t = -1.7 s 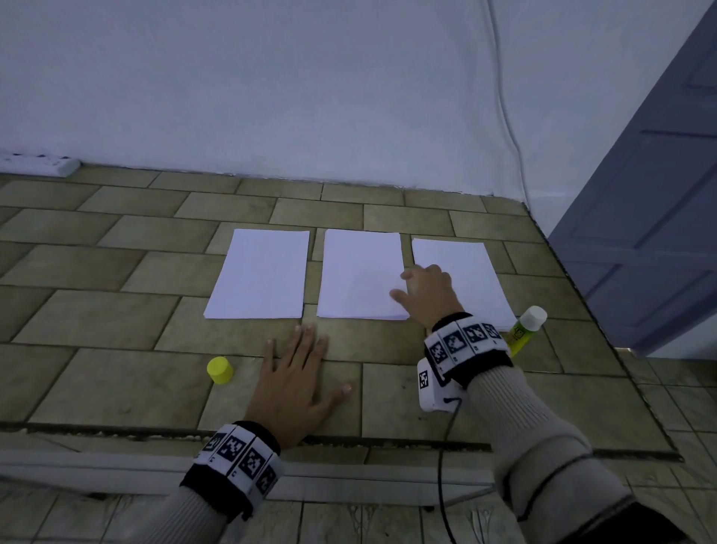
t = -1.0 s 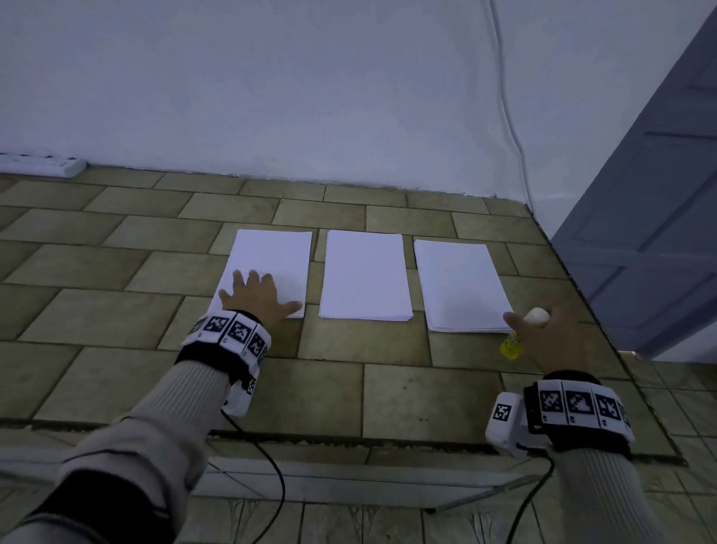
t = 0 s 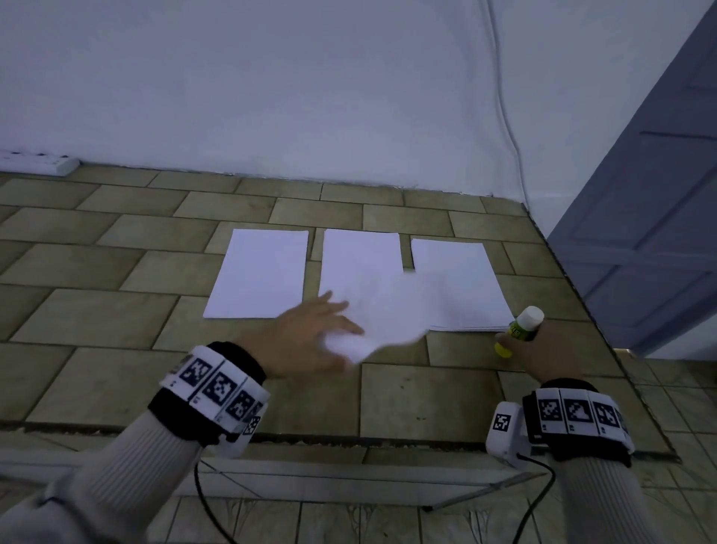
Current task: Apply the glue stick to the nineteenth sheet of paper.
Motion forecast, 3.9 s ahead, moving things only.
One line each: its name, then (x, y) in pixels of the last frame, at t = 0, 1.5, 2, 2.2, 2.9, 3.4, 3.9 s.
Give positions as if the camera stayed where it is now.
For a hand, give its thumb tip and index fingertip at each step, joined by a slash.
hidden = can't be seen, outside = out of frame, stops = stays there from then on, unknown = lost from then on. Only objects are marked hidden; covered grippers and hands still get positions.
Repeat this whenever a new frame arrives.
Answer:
yellow glue stick: (519, 332) (335, 313) (342, 317) (389, 316) (373, 334) (335, 352) (456, 351)
white paper sheet: (383, 314) (360, 397) stops
left hand: (357, 367)/(365, 324) (328, 396)/(314, 341) (327, 395)/(312, 343) (327, 396)/(313, 343) (338, 416)/(313, 339) stops
right hand: (499, 335)/(519, 339) (328, 323)/(337, 314) (337, 324)/(345, 311) (384, 324)/(391, 320) (368, 338)/(374, 341) (327, 360)/(336, 354) (446, 360)/(452, 357)

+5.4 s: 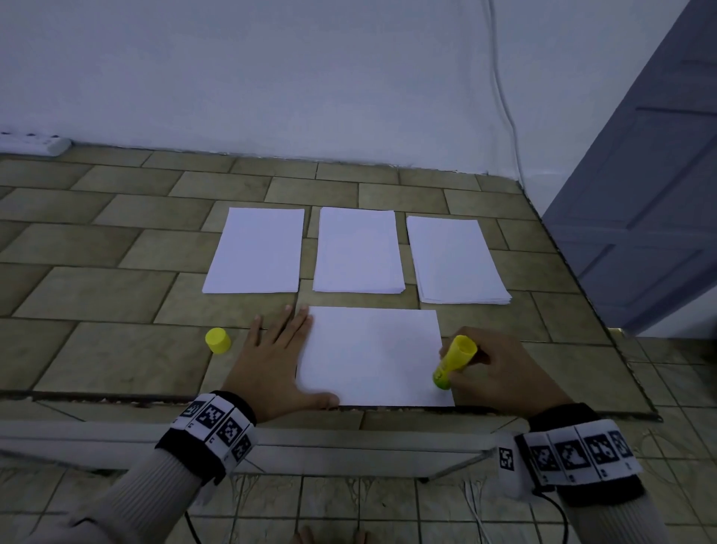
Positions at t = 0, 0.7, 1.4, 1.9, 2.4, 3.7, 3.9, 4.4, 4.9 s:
yellow glue stick: (453, 361) (321, 357) (323, 293) (376, 348) (376, 325) (441, 333) (437, 301) (453, 316) (499, 305)
right hand: (448, 374)/(446, 363) (316, 370)/(319, 354) (322, 305)/(326, 292) (372, 358)/(368, 346) (374, 336)/(372, 328) (436, 344)/(430, 330) (432, 311)/(431, 302) (452, 324)/(458, 304) (486, 313)/(504, 301)

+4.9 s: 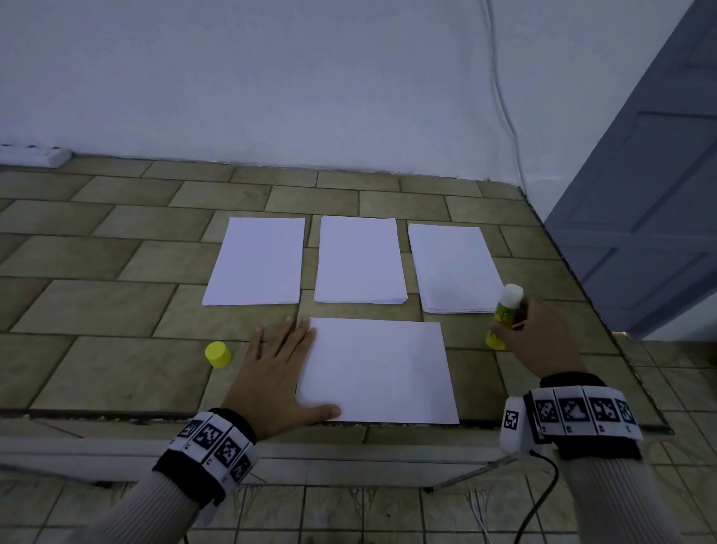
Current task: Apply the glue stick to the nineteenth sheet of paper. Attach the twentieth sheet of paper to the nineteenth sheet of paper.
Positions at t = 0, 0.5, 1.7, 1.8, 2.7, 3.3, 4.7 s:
yellow glue stick: (504, 317) (519, 315) stops
white paper sheet: (456, 268) (456, 268) (452, 263) (451, 261) (372, 332) (378, 335) (374, 361)
left hand: (338, 407)/(312, 325) (338, 402)/(310, 326) (336, 395)/(311, 328) (336, 393)/(311, 329) (309, 345)/(321, 321) (312, 344)/(323, 329) (318, 367)/(321, 355)
right hand: (490, 323)/(508, 311) (489, 356)/(515, 372) (435, 296)/(451, 286) (436, 288)/(450, 278) (419, 361)/(410, 335) (445, 344)/(437, 330) (440, 376)/(431, 362)

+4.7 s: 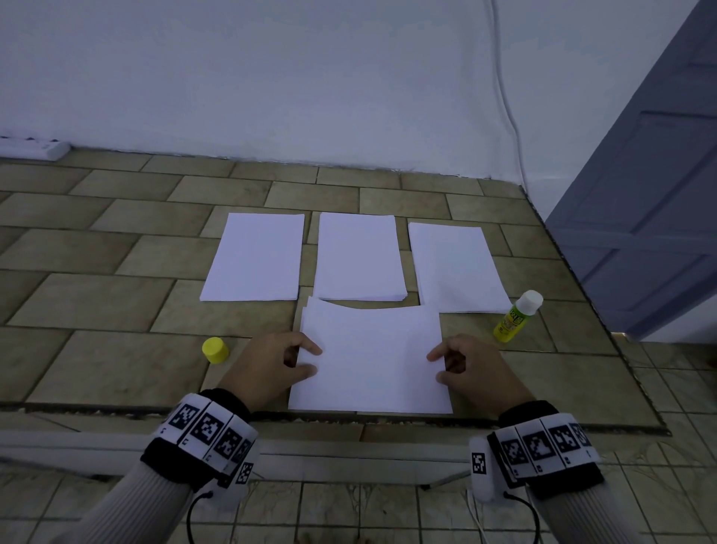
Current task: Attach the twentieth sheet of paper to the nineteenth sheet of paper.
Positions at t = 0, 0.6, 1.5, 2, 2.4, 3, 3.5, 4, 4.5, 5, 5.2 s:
left hand: (315, 364)/(319, 352) (316, 366)/(320, 354) (319, 369)/(312, 342) (336, 346)/(317, 326) (338, 347)/(317, 318) (335, 348)/(316, 323) (335, 346)/(309, 323) (330, 349)/(307, 324) (346, 368)/(310, 313) (346, 366)/(310, 312) (343, 361)/(308, 305)
right hand: (438, 375)/(429, 360) (437, 377)/(430, 361) (436, 374)/(426, 356) (327, 361)/(339, 318) (382, 351)/(393, 312) (331, 354)/(347, 335) (376, 344)/(396, 316) (387, 347)/(400, 311) (395, 339)/(388, 312) (417, 319)/(401, 312) (424, 310)/(414, 316)

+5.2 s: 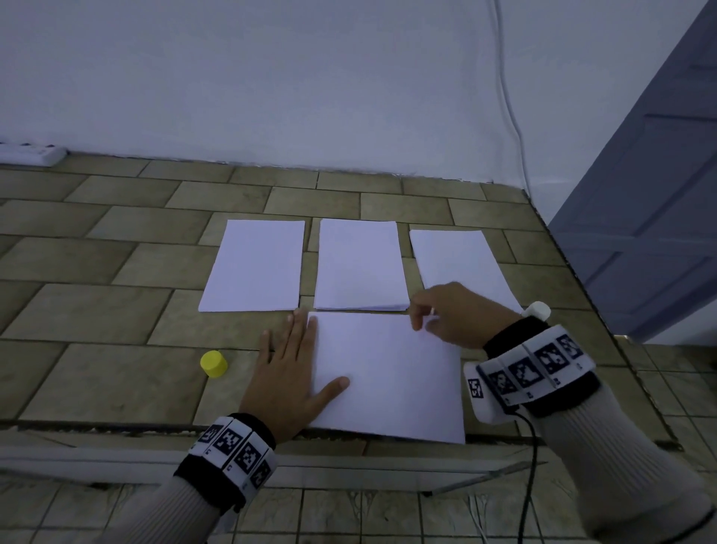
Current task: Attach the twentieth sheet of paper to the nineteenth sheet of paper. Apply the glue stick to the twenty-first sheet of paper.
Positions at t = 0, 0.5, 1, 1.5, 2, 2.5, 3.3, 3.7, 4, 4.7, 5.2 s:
yellow glue stick: (536, 313) (536, 313) (536, 313) (536, 313) (536, 313) (536, 313) (522, 332) (508, 318) (462, 305) (339, 301) (340, 299)
white paper sheet: (385, 376) (369, 257) (359, 264) stops
white paper sheet: (255, 265) (255, 265) (255, 265) (255, 265) (255, 265) (256, 261) (347, 245) (387, 367) (383, 368) (371, 372) (371, 372)
left hand: (345, 376)/(308, 316) (341, 371)/(305, 316) (340, 372)/(315, 322) (341, 372)/(317, 323) (332, 335)/(326, 310) (295, 300)/(265, 285) (321, 292)/(320, 261) (330, 398)/(359, 366) (322, 410)/(356, 369) (344, 379)/(318, 333) (343, 379)/(312, 330)
right hand: (428, 322)/(418, 329) (415, 270)/(414, 259) (393, 281)/(402, 269) (387, 285)/(400, 270) (463, 245)/(476, 230) (496, 313)/(543, 297) (498, 340)/(518, 325) (488, 323)/(503, 304) (448, 312)/(454, 295) (326, 312)/(338, 301) (331, 308)/(343, 301)

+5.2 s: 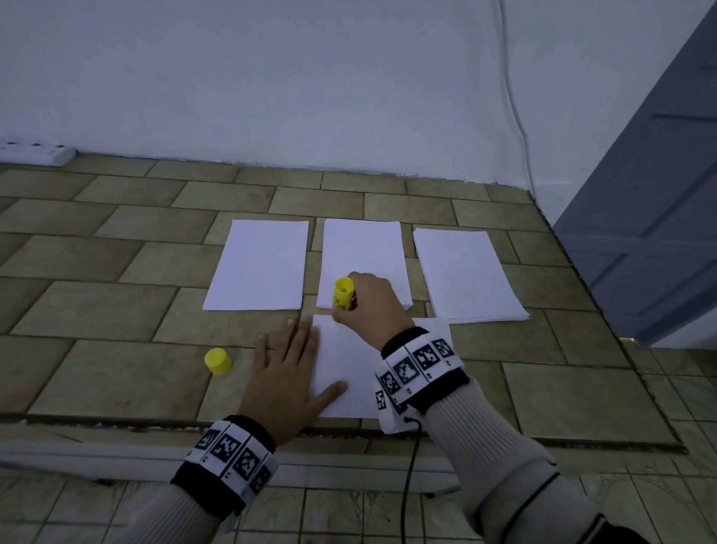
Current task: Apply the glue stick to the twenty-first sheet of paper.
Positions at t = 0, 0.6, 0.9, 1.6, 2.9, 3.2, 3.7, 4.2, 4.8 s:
yellow glue stick: (343, 296) (450, 301) (409, 298) (358, 330) (333, 375) (404, 371) (418, 361) (318, 372) (337, 312)
left hand: (346, 378)/(315, 329) (343, 381)/(314, 327) (339, 384)/(310, 326) (340, 386)/(309, 327) (344, 401)/(310, 336) (348, 407)/(303, 329) stops
right hand: (334, 307)/(346, 300) (441, 303)/(457, 303) (398, 308)/(409, 306) (347, 343)/(358, 337) (323, 389)/(331, 372) (390, 381)/(396, 370) (406, 374)/(407, 362) (310, 388)/(310, 366) (333, 324)/(338, 312)

